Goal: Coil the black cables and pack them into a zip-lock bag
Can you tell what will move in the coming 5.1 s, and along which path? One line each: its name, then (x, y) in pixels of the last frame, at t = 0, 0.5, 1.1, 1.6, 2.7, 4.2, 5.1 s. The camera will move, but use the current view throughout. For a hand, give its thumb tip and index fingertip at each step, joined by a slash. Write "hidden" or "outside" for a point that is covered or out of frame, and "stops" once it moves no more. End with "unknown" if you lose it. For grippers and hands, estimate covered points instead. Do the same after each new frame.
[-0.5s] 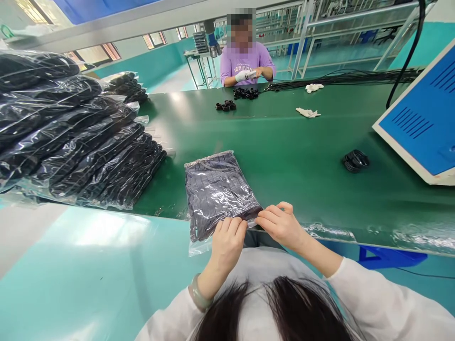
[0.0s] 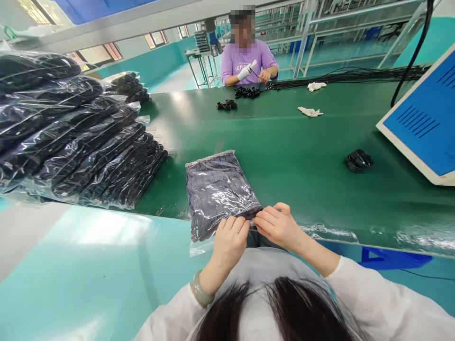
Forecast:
left hand: (247, 224)/(248, 226) (236, 235)/(236, 230) (236, 232)/(238, 229) (235, 230)/(239, 229) (234, 233)/(236, 231) (224, 239)/(224, 245) (224, 240)/(226, 244)
right hand: (257, 220)/(257, 223) (254, 221)/(253, 225) (249, 228)/(247, 229) (244, 228)/(246, 231) (245, 230)/(243, 229) (253, 232)/(246, 233) (235, 235)/(236, 238)

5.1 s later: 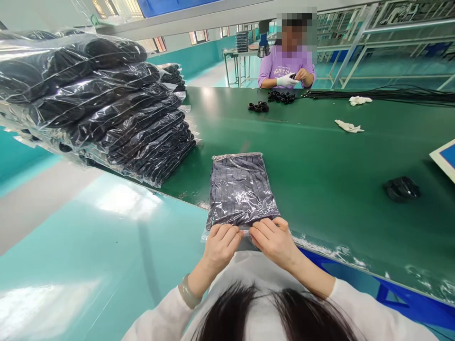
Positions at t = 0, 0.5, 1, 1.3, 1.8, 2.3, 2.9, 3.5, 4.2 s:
left hand: (241, 233)/(242, 237) (241, 231)/(243, 234) (214, 236)/(217, 234) (205, 236)/(209, 240) (219, 240)/(222, 234) (232, 234)/(239, 234) (216, 237)/(221, 238) (205, 239)/(209, 240) (216, 238)/(220, 234)
right hand: (252, 231)/(252, 234) (248, 232)/(248, 235) (252, 233)/(250, 232) (253, 235)/(252, 235) (250, 237)/(247, 231) (244, 234)/(244, 236) (239, 235)/(238, 240) (231, 239)/(231, 238) (228, 241)/(224, 238)

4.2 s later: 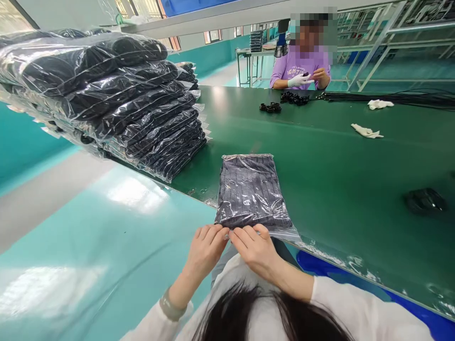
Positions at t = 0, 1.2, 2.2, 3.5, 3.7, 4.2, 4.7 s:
clear zip-lock bag of black cables: (251, 195) (251, 195) (251, 184) (250, 192) (249, 193) (244, 194) (243, 193)
left hand: (224, 235)/(228, 231) (255, 233)/(259, 234) (237, 196)/(235, 180) (220, 223)/(220, 234) (216, 221)/(219, 232) (206, 216)/(206, 228) (201, 213)/(203, 231)
right hand: (236, 239)/(232, 236) (265, 233)/(261, 232) (270, 190)/(269, 173) (222, 224)/(227, 232) (236, 226)/(240, 233) (266, 232)/(265, 235) (276, 233)/(268, 236)

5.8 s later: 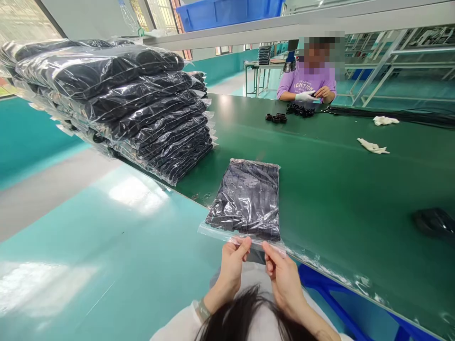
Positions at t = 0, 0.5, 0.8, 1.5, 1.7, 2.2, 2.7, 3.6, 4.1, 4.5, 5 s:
left hand: (252, 237)/(247, 253) (229, 232)/(227, 243) (220, 230)/(219, 242) (222, 240)/(231, 247) (243, 242)/(244, 250) (236, 235)/(234, 246) (239, 238)/(240, 244) (267, 245)/(263, 254) (242, 242)/(238, 249) (227, 236)/(223, 243) (197, 223)/(197, 228)
right hand: (262, 243)/(266, 256) (272, 247)/(264, 249) (272, 249)/(265, 251) (261, 249)/(258, 262) (246, 246)/(246, 258) (268, 247)/(270, 262) (277, 248)/(269, 256) (275, 250)/(278, 268) (275, 252)/(271, 269) (274, 253)/(271, 271) (273, 252)/(268, 267)

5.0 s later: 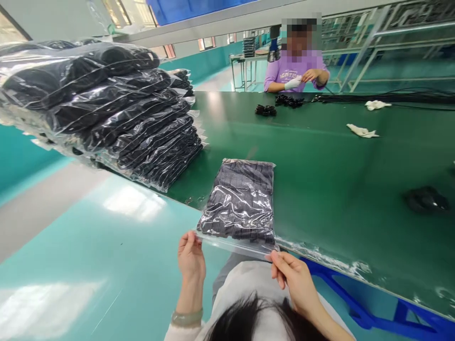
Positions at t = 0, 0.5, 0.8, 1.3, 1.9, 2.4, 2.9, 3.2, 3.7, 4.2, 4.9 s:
clear zip-lock bag of black cables: (242, 205) (243, 195) (239, 190) (216, 163) (223, 164) stops
bunch of coiled black cables: (426, 200) (426, 200) (422, 187) (398, 172) (333, 174) (331, 181) (333, 183) stops
left hand: (193, 229)/(194, 234) (278, 222)/(279, 204) (270, 213)/(276, 199) (233, 177)/(235, 169) (340, 172)/(334, 172) (345, 188)/(340, 183) (346, 192)/(343, 186) stops
right hand: (274, 251)/(270, 266) (379, 196)/(370, 191) (404, 186)/outside (400, 179)/(394, 166) (331, 183)/(331, 170) (322, 200)/(331, 174) (325, 197)/(336, 173) stops

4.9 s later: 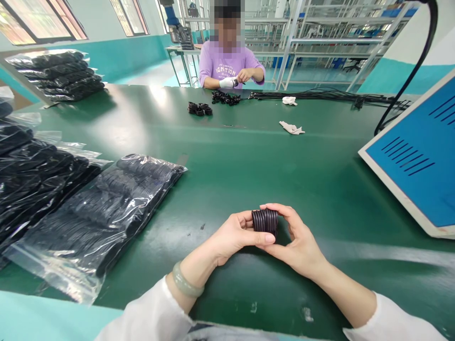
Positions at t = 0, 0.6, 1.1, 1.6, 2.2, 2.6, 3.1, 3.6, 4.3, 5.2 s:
bunch of coiled black cables: (265, 224) (266, 223) (265, 223) (265, 225) (268, 226) (259, 226) (259, 235) (260, 233) (260, 234) (276, 222)
left hand: (277, 240)/(275, 221) (277, 238)/(276, 224) (275, 235)/(278, 223) (275, 234)/(277, 224) (274, 230)/(283, 220) (250, 201)/(274, 220) (257, 210)/(276, 236) (255, 207)/(277, 238) (254, 204)/(273, 234) (266, 216)/(272, 211)
right hand: (260, 240)/(266, 209) (258, 242)/(266, 206) (258, 244)/(267, 206) (259, 245)/(267, 206) (258, 241)/(268, 202) (254, 242)/(269, 202) (251, 250)/(272, 207) (253, 249)/(270, 205) (253, 250)/(264, 213) (266, 245)/(273, 206)

